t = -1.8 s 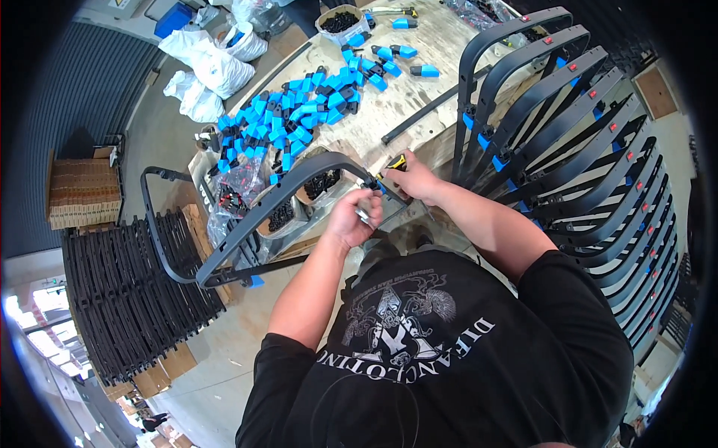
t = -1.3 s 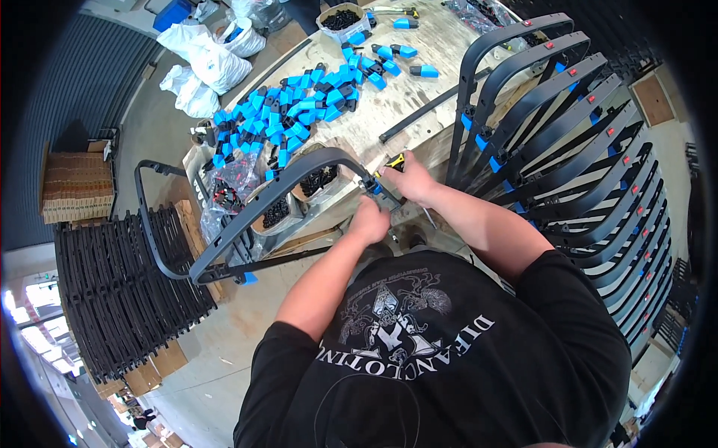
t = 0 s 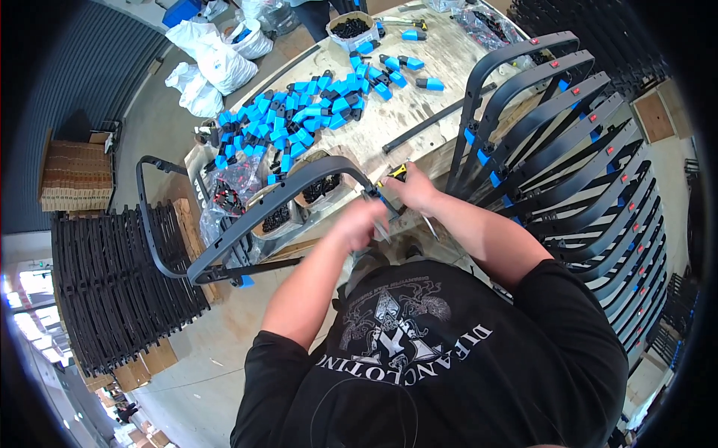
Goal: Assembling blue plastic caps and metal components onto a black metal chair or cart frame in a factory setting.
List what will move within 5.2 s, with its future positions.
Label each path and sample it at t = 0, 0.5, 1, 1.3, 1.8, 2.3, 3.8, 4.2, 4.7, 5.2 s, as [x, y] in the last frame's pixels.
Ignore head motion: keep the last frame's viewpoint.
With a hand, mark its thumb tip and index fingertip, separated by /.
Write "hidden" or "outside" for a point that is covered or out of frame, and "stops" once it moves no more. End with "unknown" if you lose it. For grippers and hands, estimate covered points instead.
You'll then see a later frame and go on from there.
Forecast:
black metal frame with blue caps: [267, 203] [267, 203] [267, 203] [267, 203] [267, 203] [267, 203] [285, 204] [292, 213] [289, 224] [275, 225]
metal locking pliers: [375, 218] [373, 210] [373, 209] [379, 214] [372, 211] [299, 225] [277, 209] stops
yellow and black T-handle wrench: [399, 174] [397, 174] [399, 175] [399, 177] [399, 177] [420, 164] [275, 197] stops
left hand: [384, 213]/[384, 215] [382, 216]/[375, 221] [386, 217]/[379, 216] [390, 216]/[377, 209] [382, 220]/[370, 214] [316, 244]/[309, 233] [252, 267]/[242, 266] [257, 275]/[251, 276] [261, 281]/[260, 281] [254, 280]/[253, 283]
right hand: [384, 182]/[403, 175] [382, 182]/[402, 172] [385, 182]/[405, 170] [393, 196]/[400, 191] [405, 215]/[413, 203] [398, 174]/[417, 154] [372, 188]/[388, 178] [385, 201]/[393, 189] [377, 208]/[387, 209] [376, 190]/[380, 200]

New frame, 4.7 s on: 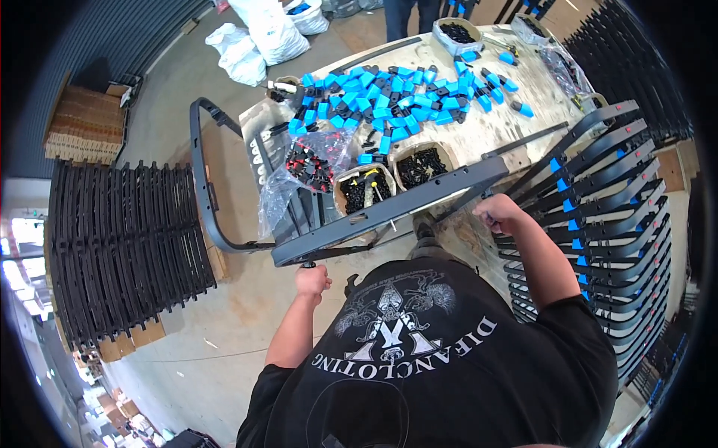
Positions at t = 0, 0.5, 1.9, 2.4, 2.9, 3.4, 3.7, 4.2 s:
black metal frame with blue caps: [390, 209] [389, 208] [391, 197] [382, 183] [396, 193] [392, 197] [388, 197] [367, 222]
left hand: [323, 267]/[320, 267] [322, 266]/[320, 269] [331, 264]/[316, 251] [332, 263]/[315, 246] [324, 268]/[311, 245] [319, 271]/[305, 249] [324, 268]/[310, 249] [314, 266]/[325, 267]
right hand: [475, 210]/[484, 213] [489, 194]/[486, 204] [483, 201]/[490, 203] [484, 200]/[492, 204] [474, 192]/[488, 181] [469, 200]/[469, 185] [489, 191]/[509, 169] [306, 257]/[323, 224]

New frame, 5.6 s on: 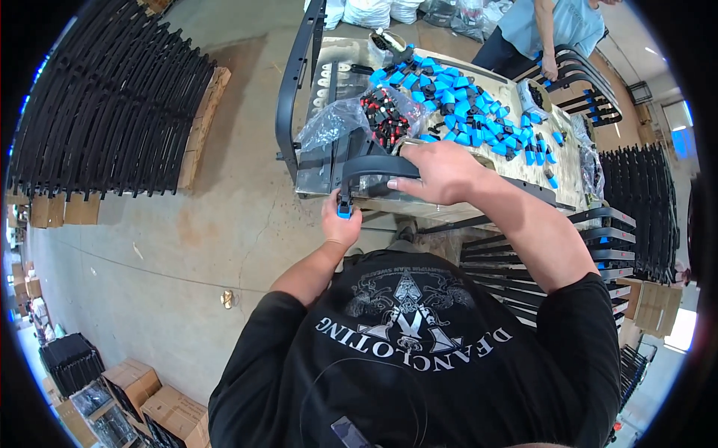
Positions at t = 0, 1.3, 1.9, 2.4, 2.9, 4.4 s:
black metal frame with blue caps: [449, 179] [479, 182] stops
small red and black switch: hidden hidden hidden [369, 113] [450, 150] [461, 173]
left hand: [354, 209]/[336, 193] [312, 178]/[311, 163] [359, 116]/[356, 106] [368, 120]/[369, 110] [448, 158]/[451, 144] [460, 176]/[458, 168]
right hand: [396, 186]/[414, 167] [484, 95]/[486, 99] [468, 115]/[465, 113] [464, 119]/[464, 117] [465, 116]/[466, 115] [460, 113]/[464, 112]

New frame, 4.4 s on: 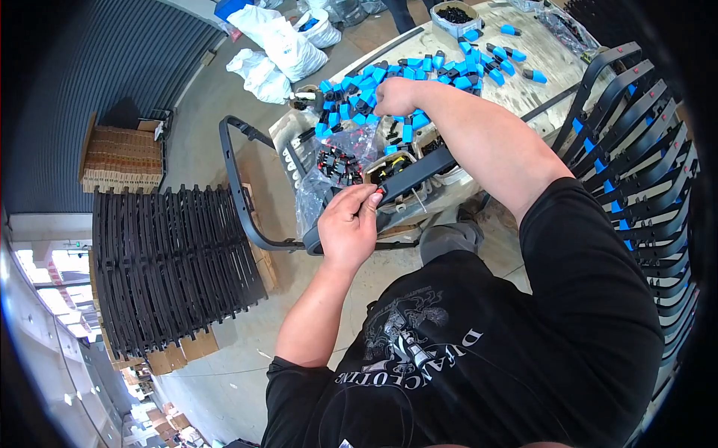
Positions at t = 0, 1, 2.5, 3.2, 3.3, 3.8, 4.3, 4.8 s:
black metal frame with blue caps: [409, 178] [409, 178] [490, 289] [578, 378] [588, 388] [606, 428] [631, 420] [657, 372]
small red and black switch: [379, 193] [380, 190] [472, 330] [589, 401] [597, 407] [613, 438] hidden hidden
left hand: [379, 197]/[374, 190] [384, 210]/[378, 195] [376, 269]/[365, 273] [558, 351]/[553, 360] [580, 358]/[578, 364] [621, 404]/[624, 406] [641, 403]/[644, 402] [643, 387]/[642, 389]
right hand: [378, 117]/[386, 108] [376, 122]/[382, 113] [571, 304]/[571, 298] [611, 402]/[602, 402] [611, 421]/[602, 421] unknown

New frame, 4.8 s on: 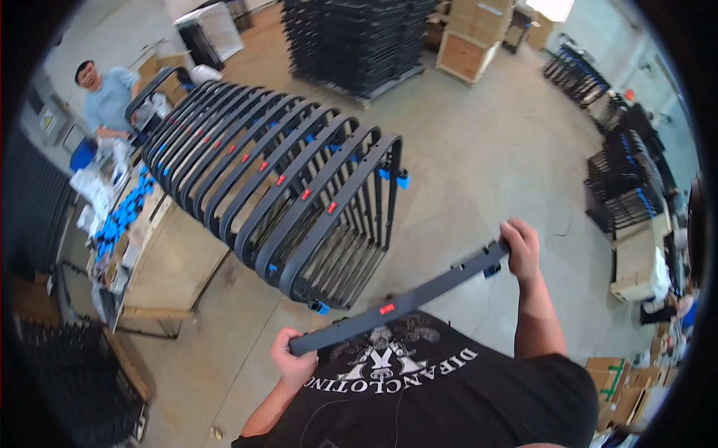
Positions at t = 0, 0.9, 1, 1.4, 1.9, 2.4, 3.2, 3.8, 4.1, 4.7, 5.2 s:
black metal frame with blue caps: [406, 302] [348, 227] [357, 229] [357, 229] [357, 229] [357, 229] [357, 229] hidden hidden hidden hidden
black metal frame: [73, 302] [73, 302] [73, 302] [73, 302] [73, 302] [73, 302] [73, 302] [71, 293] [70, 315] [94, 355] [87, 319]
small red and black switch: [387, 309] [358, 229] [357, 223] [357, 223] [357, 223] [357, 223] hidden hidden hidden hidden hidden
left hand: [313, 337]/[301, 341] [320, 308]/[285, 311] [324, 327]/[295, 333] [389, 418]/[385, 420] [305, 372]/[298, 370] outside [225, 435]/[224, 436] [170, 423]/[171, 422] [145, 400]/[149, 401] [77, 380]/[82, 380] [70, 353]/[77, 355]
right hand: [503, 226]/[508, 243] [425, 147]/[422, 153] [434, 194]/[433, 201] [470, 285]/[475, 285] [409, 269]/[412, 270] [345, 333]/[350, 330] [111, 322]/[115, 323] [76, 313]/[80, 313] [83, 337]/[85, 329] [102, 329]/[100, 323] [91, 286]/[89, 281]

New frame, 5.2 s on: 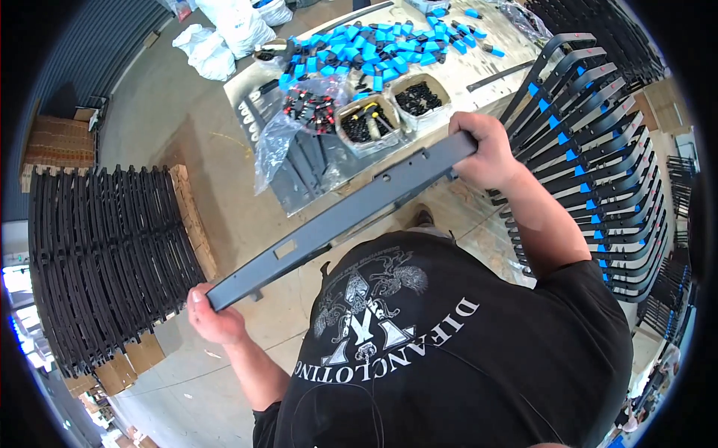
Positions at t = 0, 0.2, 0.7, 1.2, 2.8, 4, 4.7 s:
black metal frame: [342, 215] [416, 147] [414, 80] [407, 81] [396, 86] [406, 82] [407, 82]
left hand: [193, 293]/[214, 294] [245, 240]/[265, 246] [268, 152]/[269, 156] [344, 96]/[328, 112] [336, 105]/[320, 120] [341, 100]/[326, 113] [341, 99]/[325, 111]
right hand: [450, 153]/[457, 141] [481, 115]/[488, 105] [461, 74]/[462, 60] [432, 121]/[431, 115] [408, 98]/[404, 98] [400, 73]/[397, 81] [402, 101]/[397, 99]

